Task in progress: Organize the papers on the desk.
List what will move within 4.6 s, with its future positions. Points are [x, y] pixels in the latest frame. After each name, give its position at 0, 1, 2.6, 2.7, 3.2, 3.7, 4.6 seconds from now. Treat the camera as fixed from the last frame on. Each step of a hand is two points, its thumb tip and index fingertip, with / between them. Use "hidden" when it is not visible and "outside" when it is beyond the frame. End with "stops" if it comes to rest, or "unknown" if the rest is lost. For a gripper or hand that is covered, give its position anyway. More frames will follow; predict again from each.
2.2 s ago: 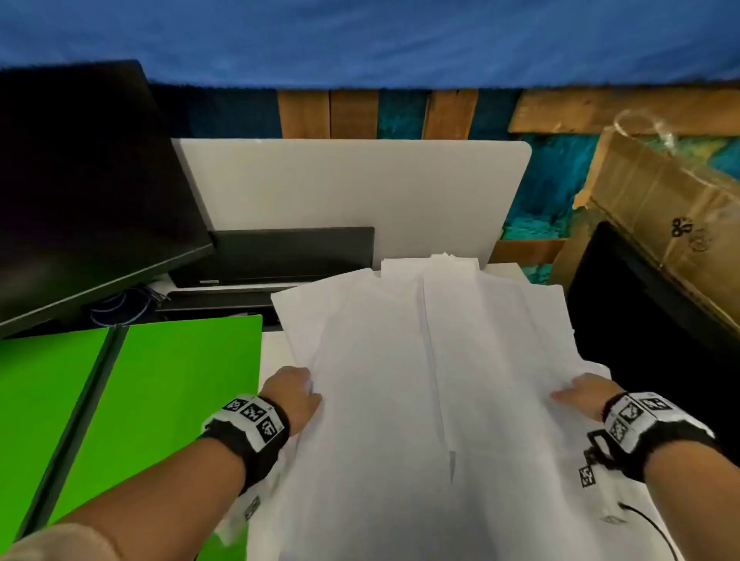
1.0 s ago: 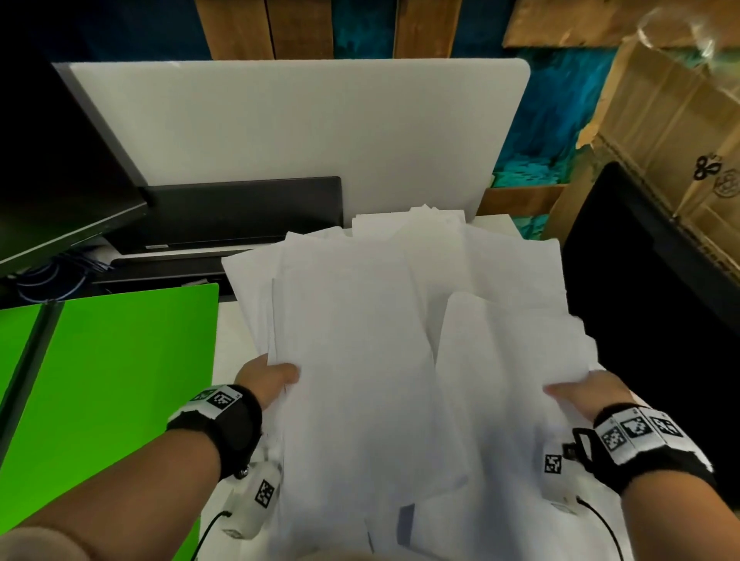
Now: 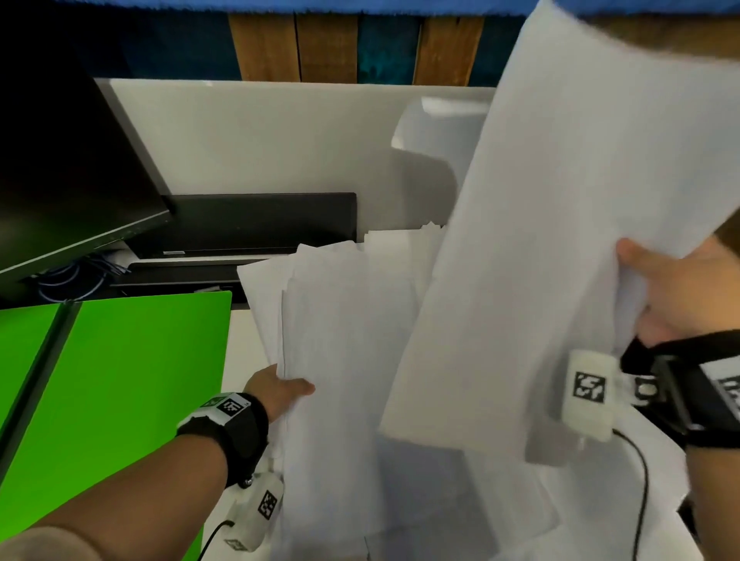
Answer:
stack of white paper sheets: [416, 359] [380, 387] [392, 373] [392, 361] [380, 380] [388, 384] [403, 382]
left hand: [312, 387]/[304, 378] [316, 380]/[302, 371] [313, 376]/[304, 370] [305, 353]/[301, 368] [300, 345]/[293, 370] [321, 381]/[309, 373] [317, 384]/[305, 372]
right hand: [629, 230]/[628, 223] [471, 344]/[501, 346] [537, 147]/[546, 154] [500, 222]/[501, 211] [436, 372]/[446, 357] [494, 356]/[538, 357] [503, 369]/[525, 373]

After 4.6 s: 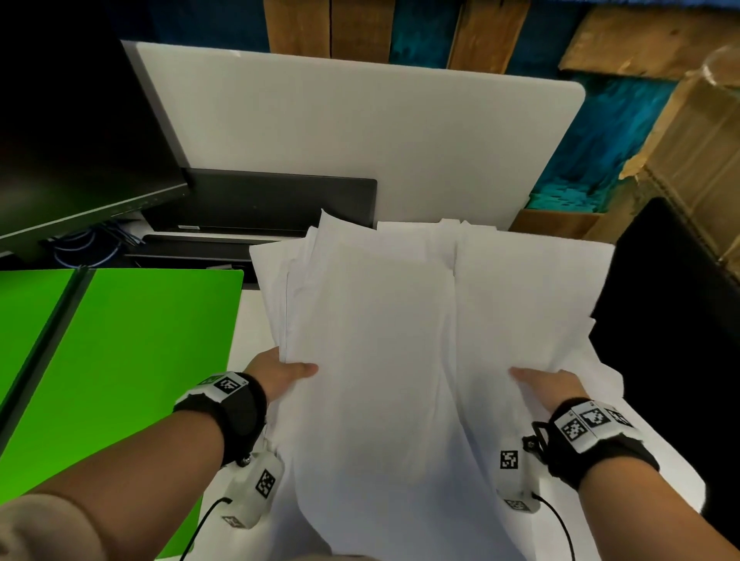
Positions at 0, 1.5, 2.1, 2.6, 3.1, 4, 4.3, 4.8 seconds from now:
stack of white paper sheets: [410, 376] [418, 348] [379, 381] [398, 386] [408, 391] [409, 385] [410, 383] [434, 367]
left hand: [324, 370]/[312, 358] [315, 345]/[304, 352] [321, 372]/[308, 355] stops
right hand: [514, 372]/[536, 378] [575, 294]/[585, 282] [444, 379]/[457, 369] [501, 391]/[535, 367] [593, 434]/[656, 416] [529, 382]/[548, 387] [546, 374]/[564, 380] [624, 321]/[633, 322]

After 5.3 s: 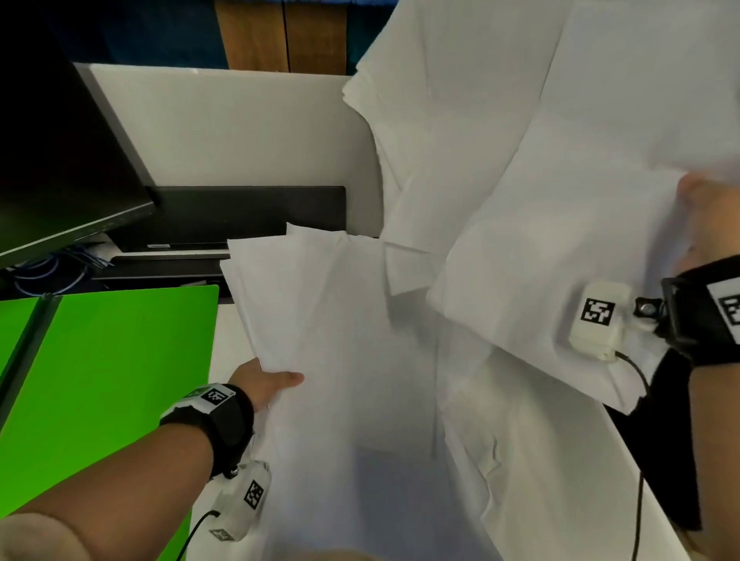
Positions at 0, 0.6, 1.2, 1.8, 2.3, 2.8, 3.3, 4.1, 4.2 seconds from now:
stack of white paper sheets: [399, 347] [376, 383] [363, 375] [377, 345] [393, 329] [371, 360] [368, 367] [370, 356] [362, 355]
left hand: [307, 380]/[292, 368] [299, 355]/[271, 363] [298, 356]/[285, 363] [283, 352]/[273, 364] [290, 362]/[289, 363] [293, 352]/[288, 351] [295, 336]/[285, 353] [304, 349]/[298, 333] [290, 344]/[281, 331]
right hand: [690, 169]/[706, 180] [461, 376]/[465, 370] [435, 341]/[444, 342] [570, 251]/[567, 271] [512, 246]/[516, 252] [442, 312]/[451, 312] [437, 337]/[446, 326] [498, 373]/[512, 379] [510, 364]/[521, 370]

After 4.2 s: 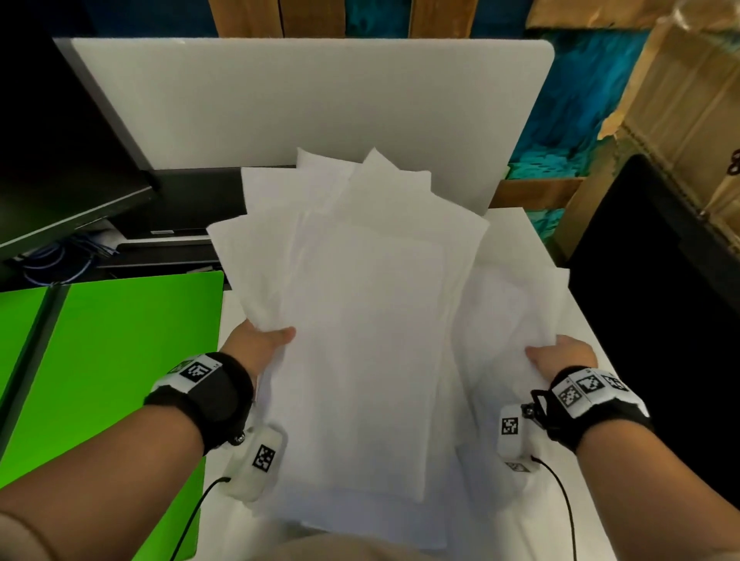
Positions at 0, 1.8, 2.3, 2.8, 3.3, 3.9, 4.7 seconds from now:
stack of white paper sheets: [370, 341] [388, 348] [397, 351] [366, 347] [386, 352] [378, 356] [372, 312]
left hand: [295, 330]/[286, 318] [305, 314]/[299, 306] [316, 344]/[278, 306] [296, 353]/[286, 328] [318, 357]/[303, 317] [294, 351]/[294, 337] [301, 340]/[303, 327]
right hand: [526, 349]/[537, 354] [529, 345]/[548, 349] [514, 345]/[540, 354] [627, 178]/[624, 207] [451, 347]/[466, 356] [481, 339]/[469, 341] [506, 293]/[482, 324]

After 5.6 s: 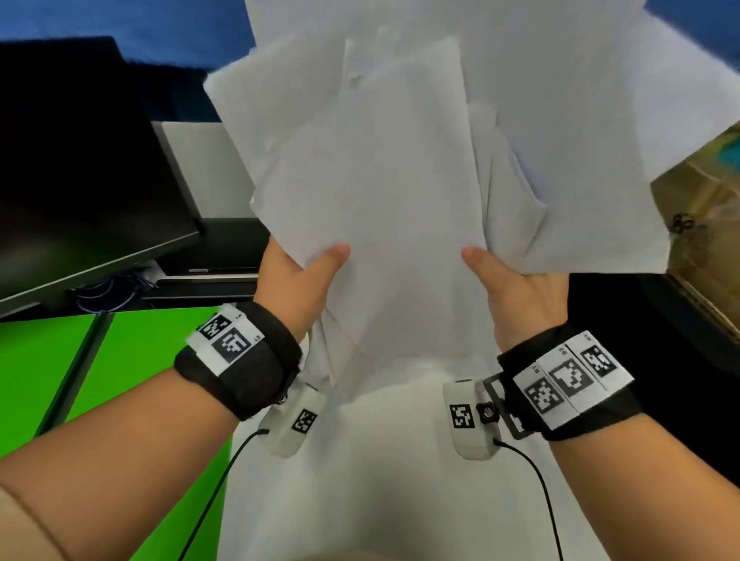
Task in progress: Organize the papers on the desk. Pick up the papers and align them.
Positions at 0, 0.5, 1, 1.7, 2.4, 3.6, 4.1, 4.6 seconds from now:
stack of white paper sheets: [422, 197] [425, 218] [428, 269] [428, 255] [440, 195] [449, 225] [428, 237] [424, 268]
left hand: [345, 240]/[330, 209] [356, 261]/[358, 234] [366, 281]/[354, 247] [330, 284]/[334, 264] [350, 242]/[348, 202] [354, 269]/[350, 246] [346, 269]/[343, 247] [352, 285]/[356, 263]
right hand: [466, 244]/[502, 214] [471, 262]/[488, 249] [471, 288]/[488, 255] [491, 294]/[516, 276] [483, 242]/[515, 212] [469, 379]/[487, 351] [479, 379]/[480, 368] [487, 261]/[514, 245]

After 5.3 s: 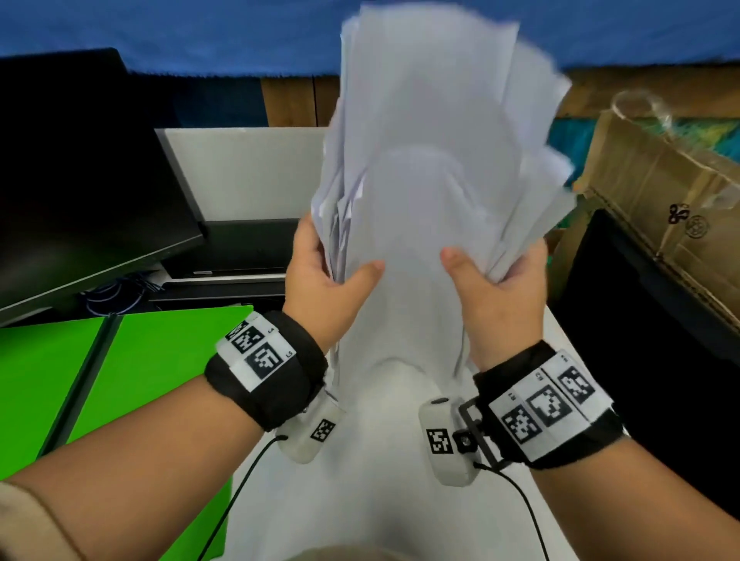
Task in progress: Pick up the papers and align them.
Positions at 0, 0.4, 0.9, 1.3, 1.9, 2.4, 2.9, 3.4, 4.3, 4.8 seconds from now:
stack of white paper sheets: [422, 202] [434, 239] [436, 255] [441, 219] [438, 251] [448, 213] [440, 259] [439, 258] [445, 258] [458, 194]
left hand: [378, 259]/[346, 207] [354, 266]/[336, 229] [367, 272]/[365, 219] [365, 210]/[339, 155] [328, 162]/[325, 150] [371, 287]/[359, 251] [377, 291]/[368, 260] [377, 288]/[364, 254] [374, 291]/[370, 264] [395, 244]/[369, 199]
right hand: [445, 248]/[485, 219] [486, 263]/[511, 230] [510, 275]/[502, 230] [489, 242]/[524, 209] [479, 282]/[491, 256] [502, 261]/[526, 235] [560, 160]/[561, 112] [522, 196]/[535, 123] [480, 314]/[506, 249] [479, 256]/[491, 254]

